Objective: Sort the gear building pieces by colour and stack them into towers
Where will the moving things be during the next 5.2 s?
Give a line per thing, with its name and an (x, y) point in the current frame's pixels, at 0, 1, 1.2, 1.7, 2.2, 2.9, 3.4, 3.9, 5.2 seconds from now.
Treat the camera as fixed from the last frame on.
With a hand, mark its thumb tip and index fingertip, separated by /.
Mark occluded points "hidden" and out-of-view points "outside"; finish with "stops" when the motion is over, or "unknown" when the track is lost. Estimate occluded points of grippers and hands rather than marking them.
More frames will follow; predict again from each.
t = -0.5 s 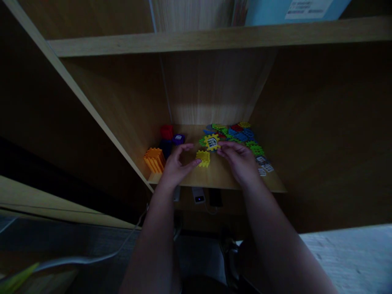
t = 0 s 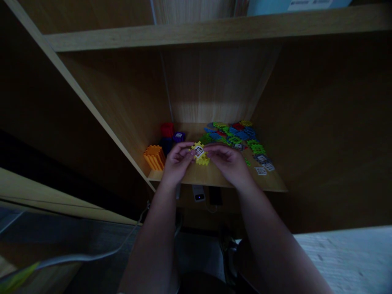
left hand: (195, 151)/(193, 145) (195, 150)/(196, 146) (193, 149)/(193, 147) (195, 159)/(196, 150) (197, 160)/(197, 149) (198, 161)/(197, 149) (198, 161)/(197, 149) (195, 159)/(196, 149) (192, 154)/(193, 148)
right hand: (206, 153)/(203, 151) (205, 155)/(206, 148) (207, 155)/(208, 148) (208, 158)/(207, 151) (207, 159)/(206, 151) (207, 160)/(207, 150) (207, 161)/(207, 150) (208, 159)/(208, 149) (219, 121)/(218, 120)

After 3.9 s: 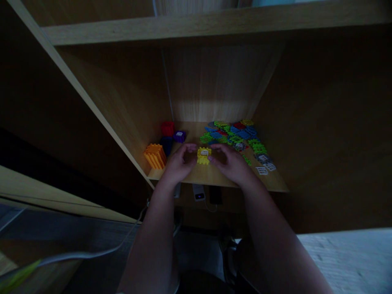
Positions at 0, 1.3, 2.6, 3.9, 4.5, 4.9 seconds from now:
yellow gear piece: hidden (222, 116) (202, 153) stops
right hand: (209, 158)/(209, 148) (220, 120)/(219, 119) (202, 158)/(202, 151) (202, 157)/(201, 154) (203, 154)/(202, 152) (206, 151)/(204, 151)

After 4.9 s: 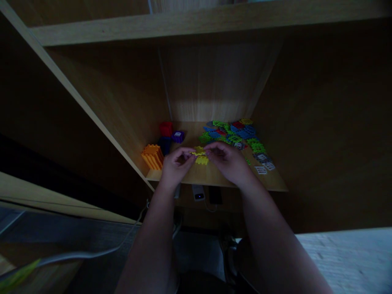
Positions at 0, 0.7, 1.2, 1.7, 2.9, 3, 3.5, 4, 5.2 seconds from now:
left hand: (197, 156)/(195, 153) (199, 156)/(196, 150) (197, 156)/(195, 151) (196, 158)/(194, 144) (200, 160)/(198, 146) (200, 160)/(198, 146) (200, 160)/(198, 146) (200, 160)/(198, 146) (196, 155)/(195, 145)
right hand: (204, 152)/(203, 151) (202, 153)/(201, 153) (204, 155)/(204, 152) (205, 157)/(206, 153) (207, 159)/(208, 153) (207, 159)/(207, 153) (206, 159)/(207, 153) (207, 159)/(207, 154) (235, 130)/(239, 126)

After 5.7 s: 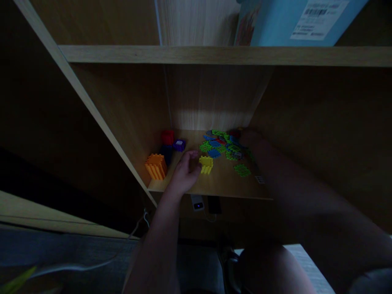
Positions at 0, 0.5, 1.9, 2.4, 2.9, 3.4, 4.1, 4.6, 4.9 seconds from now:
yellow gear piece: (241, 129) hidden (225, 164) (216, 167) (213, 168) (210, 167) stops
left hand: (199, 164)/(199, 154) (198, 162)/(198, 153) (203, 165)/(203, 154) (203, 166)/(203, 164) (206, 167)/(207, 167) stops

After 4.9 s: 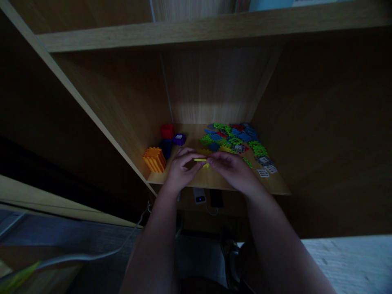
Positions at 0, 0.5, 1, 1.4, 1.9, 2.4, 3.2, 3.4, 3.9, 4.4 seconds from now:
yellow gear piece: (200, 160) (201, 159) (201, 160) (202, 161) (206, 153) stops
left hand: (204, 162)/(205, 158) (201, 161)/(201, 159) (200, 161)/(204, 159) (201, 162)/(206, 160) (195, 162)/(197, 146) (200, 162)/(199, 147) (198, 162)/(199, 148) (198, 162)/(199, 148) (195, 164)/(197, 149) (191, 161)/(192, 152)
right hand: (207, 161)/(205, 162) (210, 159)/(207, 157) (208, 158)/(206, 157) (207, 163)/(207, 157) (212, 158)/(215, 152) (210, 160)/(212, 153) (210, 160)/(211, 152) (210, 160)/(211, 152) (215, 163)/(216, 146) (224, 158)/(224, 156)

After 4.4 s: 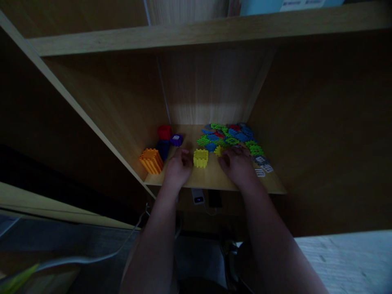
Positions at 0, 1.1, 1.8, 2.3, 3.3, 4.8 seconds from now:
yellow gear piece: (219, 151) (203, 155) (202, 160) (203, 161) (203, 163) (202, 165)
left hand: (188, 162)/(189, 153) (195, 158)/(194, 149) (202, 160)/(199, 158) (200, 160)/(202, 161) (205, 163)/(207, 161) (200, 162)/(205, 159)
right hand: (221, 158)/(221, 156) (207, 161)/(211, 158) (209, 158)/(207, 158) (214, 155)/(208, 156) (211, 156)/(208, 158) (207, 168)/(210, 162)

